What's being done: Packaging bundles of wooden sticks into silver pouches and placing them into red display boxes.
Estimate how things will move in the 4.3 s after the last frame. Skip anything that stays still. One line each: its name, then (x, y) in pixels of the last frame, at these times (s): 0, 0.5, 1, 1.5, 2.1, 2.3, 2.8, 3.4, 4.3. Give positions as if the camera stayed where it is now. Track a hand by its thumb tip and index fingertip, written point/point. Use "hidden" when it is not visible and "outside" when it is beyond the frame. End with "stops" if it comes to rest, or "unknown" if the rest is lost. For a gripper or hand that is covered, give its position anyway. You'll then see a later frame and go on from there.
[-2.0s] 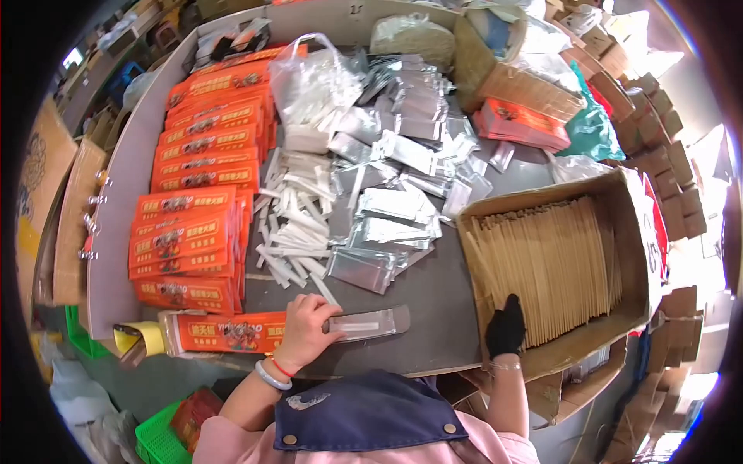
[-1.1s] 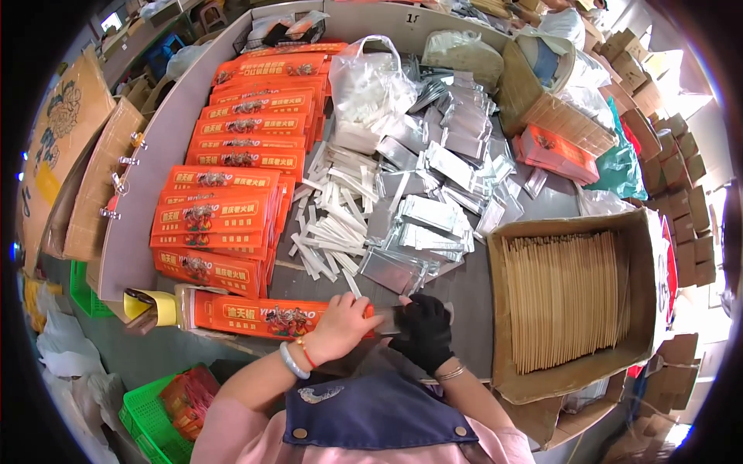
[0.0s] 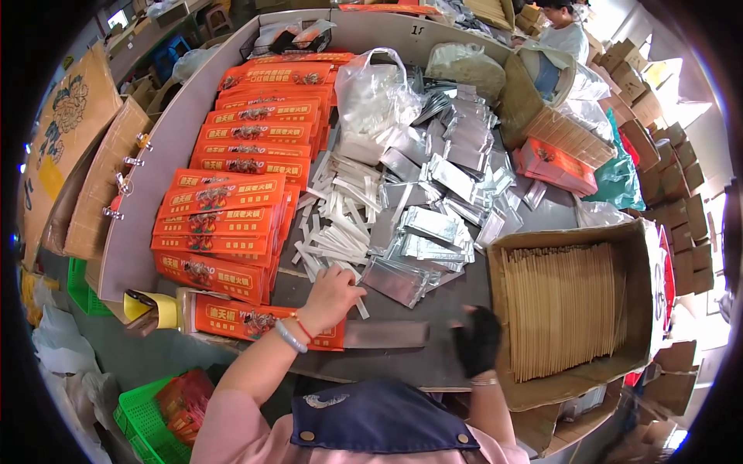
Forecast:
flat metal guide strip: (383, 334) (383, 334) (383, 334) (383, 334) (402, 329) (421, 310) (398, 339) (394, 331) (394, 331)
red printed sleeve: (265, 324) (265, 324) (269, 324) (279, 325) (290, 329) (246, 240) (209, 230) stops
pair of wooden chopsticks: hidden hidden (490, 297) (403, 335) hidden hidden hidden hidden hidden
silver pouch with white packet: (392, 282) (396, 284) (389, 333) (379, 335) hidden hidden hidden hidden hidden
silver pouch with white packet: hidden hidden hidden hidden hidden hidden (392, 277) (392, 277) (385, 331)
left hand: (354, 306)/(360, 295) (379, 287)/(385, 273) (373, 342)/(373, 324) (361, 354)/(363, 321) (357, 340)/(373, 327) (308, 276)/(315, 263) (346, 334)/(316, 292) (337, 265)/(336, 261) (371, 344)/(370, 328)
right hand: (450, 329)/(464, 312) (505, 341)/(515, 335) (499, 341)/(507, 338) (407, 344)/(400, 330) (389, 352)/(396, 318) (418, 338)/(438, 309) (400, 360)/(413, 327) (508, 338)/(518, 337) (477, 335)/(478, 325)

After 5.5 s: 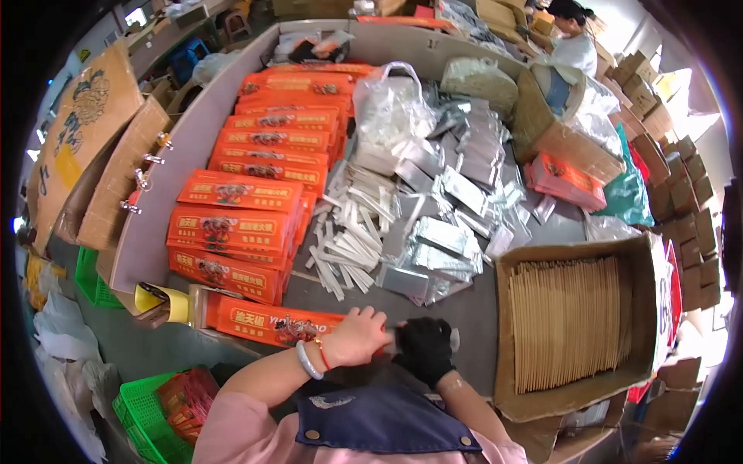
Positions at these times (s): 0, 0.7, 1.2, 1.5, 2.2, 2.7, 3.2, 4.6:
flat metal guide strip: (404, 340) (429, 327) (424, 327) (422, 321) (405, 350) (407, 334) stops
stack of red sleeves: (262, 172) (273, 140) (287, 107) (275, 124) (273, 157) stops
red printed sleeve: hidden (284, 323) (284, 323) (284, 323) (281, 326) (277, 323) (277, 323) (299, 324)
left hand: (369, 349)/(380, 341) (289, 242)/(265, 186) (300, 187)/(290, 142) (276, 220)/(272, 184) (359, 342)/(330, 299) (334, 260)/(333, 253) (400, 294)/(401, 280) (372, 345)/(382, 317)
right hand: (395, 357)/(403, 328) (423, 344)/(444, 330) (425, 349)/(444, 330) (431, 349)/(445, 331) (411, 367)/(420, 335) (500, 340)/(516, 333) (510, 352)/(519, 352) (372, 354)/(382, 331)

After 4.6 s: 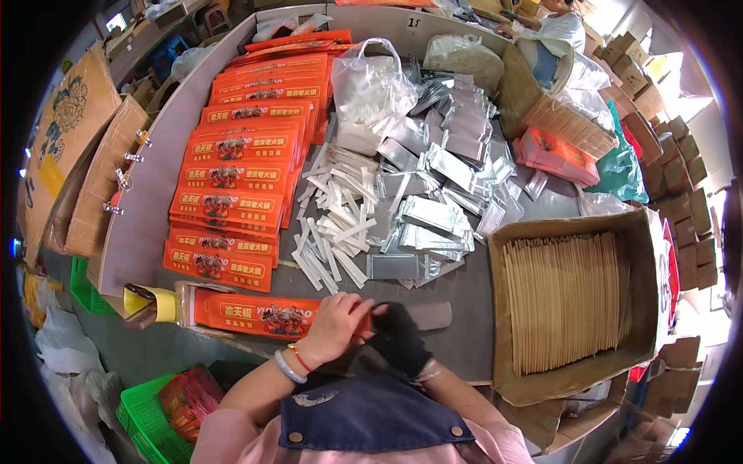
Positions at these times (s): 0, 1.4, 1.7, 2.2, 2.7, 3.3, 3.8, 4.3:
flat metal guide strip: (418, 317) (418, 317) (418, 317) (418, 317) (418, 317) (417, 307) (396, 332) (397, 324)
red printed sleeve: (283, 317) (214, 247) (214, 247) (214, 247) (214, 247) hidden hidden hidden
red printed sleeve: hidden (261, 318) (261, 318) (263, 318) (276, 322) (235, 247) (220, 202) (220, 202)
pair of wooden chopsticks: hidden hidden hidden (412, 316) (392, 318) hidden hidden hidden
silver pouch with white packet: (395, 267) (395, 267) (398, 267) (383, 328) (375, 325) hidden hidden hidden
left hand: (360, 333)/(368, 303) (343, 238)/(339, 234) (382, 271)/(380, 262) (369, 335)/(370, 315) (355, 345)/(358, 311) (299, 279)/(305, 267) (347, 328)/(316, 285) (326, 270)/(324, 266)
right hand: (361, 342)/(369, 317) (504, 321)/(517, 319) (508, 330)/(515, 330) (450, 335)/(443, 320) (422, 322)/(426, 314) (416, 334)/(433, 302) (401, 350)/(412, 316) (501, 318)/(518, 310)

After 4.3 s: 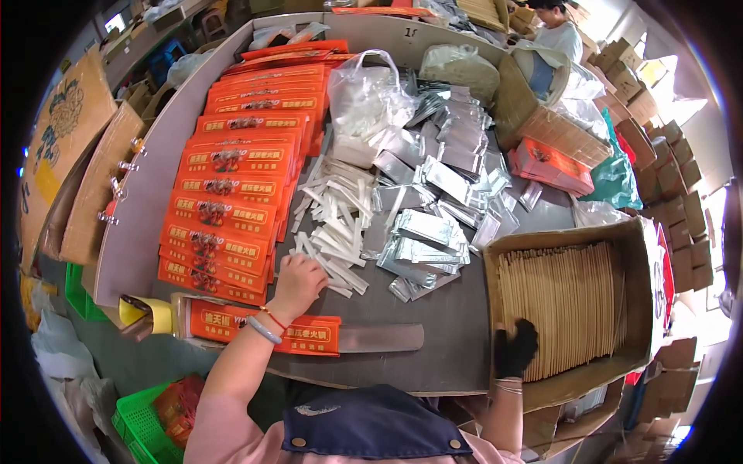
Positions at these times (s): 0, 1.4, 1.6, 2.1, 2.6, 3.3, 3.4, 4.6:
flat metal guide strip: (378, 338) (378, 338) (378, 338) (378, 338) (378, 338) (405, 330) (406, 331) (400, 337)
red printed sleeve: (262, 328) (264, 329) (265, 328) (264, 330) (282, 333) (221, 210) stops
pair of wooden chopsticks: hidden (519, 298) (504, 314) (409, 317) (393, 334) hidden hidden hidden
left hand: (325, 282)/(323, 278) (374, 345)/(375, 328) (362, 347)/(362, 338) (345, 318)/(339, 312) (359, 357)/(365, 321) (327, 324)/(303, 283) (336, 331)/(308, 289) (393, 269)/(389, 253)
right hand: (499, 330)/(516, 322) (506, 332)/(505, 329) (481, 333)/(479, 330) (452, 342)/(449, 334) (424, 337)/(428, 331) (414, 353)/(432, 321) (414, 354)/(431, 322) (502, 347)/(510, 345)

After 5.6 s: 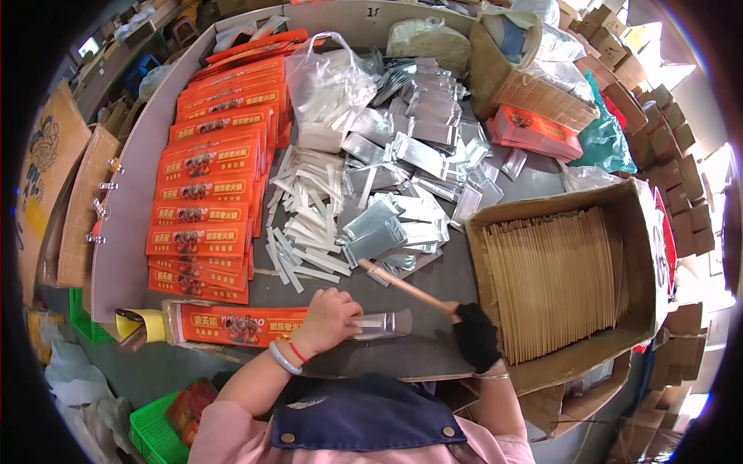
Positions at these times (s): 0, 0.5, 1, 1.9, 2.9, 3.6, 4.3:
flat metal guide strip: (383, 325) (383, 325) (373, 319) (360, 326) stops
red printed sleeve: (248, 326) (259, 330) (238, 307) (193, 256) stops
red printed sleeve: hidden hidden hidden (250, 326) (252, 326) (250, 327) (274, 324)
pair of wooden chopsticks: (409, 289) (374, 316) hidden hidden hidden hidden hidden
pair of wooden chopsticks: hidden hidden hidden hidden (491, 271) (387, 299) hidden
silver pouch with white packet: hidden hidden hidden hidden (374, 275) (369, 325) hidden
left hand: (359, 331)/(356, 314) (341, 346)/(339, 307) (319, 326)/(328, 316) (322, 308)/(314, 281) (359, 282)/(355, 275) (352, 336)/(349, 316) (351, 336)/(357, 304)
right hand: (457, 316)/(454, 307) (406, 322)/(409, 314) (389, 340)/(397, 307) (381, 337)/(385, 306) (498, 308)/(500, 302) (438, 316)/(431, 304) (358, 340)/(363, 314)

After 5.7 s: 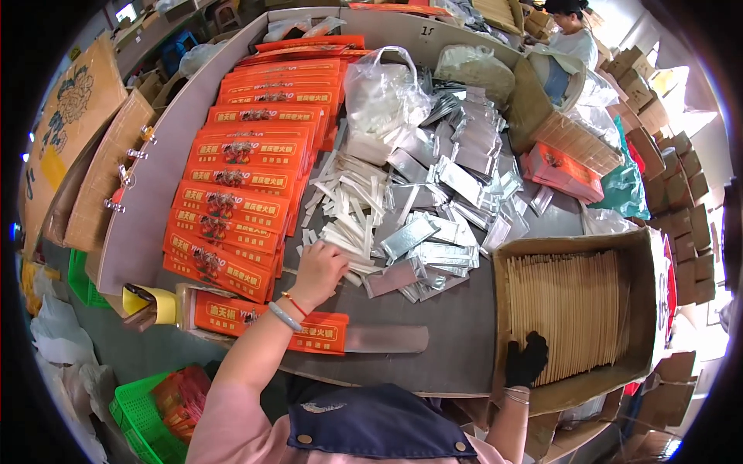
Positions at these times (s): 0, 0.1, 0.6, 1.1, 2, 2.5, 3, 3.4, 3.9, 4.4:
flat metal guide strip: (384, 339) (384, 339) (384, 339) (384, 339) (420, 317) (397, 341) (405, 333) stops
red printed sleeve: (269, 324) (269, 324) (269, 324) (270, 324) (241, 246) (225, 216) stops
pair of wooden chopsticks: hidden hidden hidden hidden hidden hidden hidden (506, 312) (420, 327) (390, 330)
silver pouch with white packet: (392, 277) (392, 277) (399, 279) (385, 339) hidden hidden hidden hidden hidden hidden
silver pouch with white packet: hidden hidden hidden (411, 236) (411, 236) (411, 236) (411, 236) (414, 234) (394, 336) (389, 334)
left hand: (344, 269)/(344, 267) (343, 268)/(341, 267) (382, 288)/(375, 281) (346, 354)/(348, 321) (315, 289)/(319, 278) (349, 336)/(320, 293) (361, 275)/(361, 268) (402, 249)/(396, 235) (368, 349)/(371, 323) (367, 352)/(376, 316)
right hand: (509, 341)/(522, 336) (515, 349)/(525, 349) (523, 349)/(528, 345) (457, 355)/(449, 341) (420, 347)/(440, 319) (393, 361)/(408, 327) (507, 344)/(520, 341) (509, 352)/(514, 354) (465, 349)/(464, 335) (411, 338)/(418, 326)

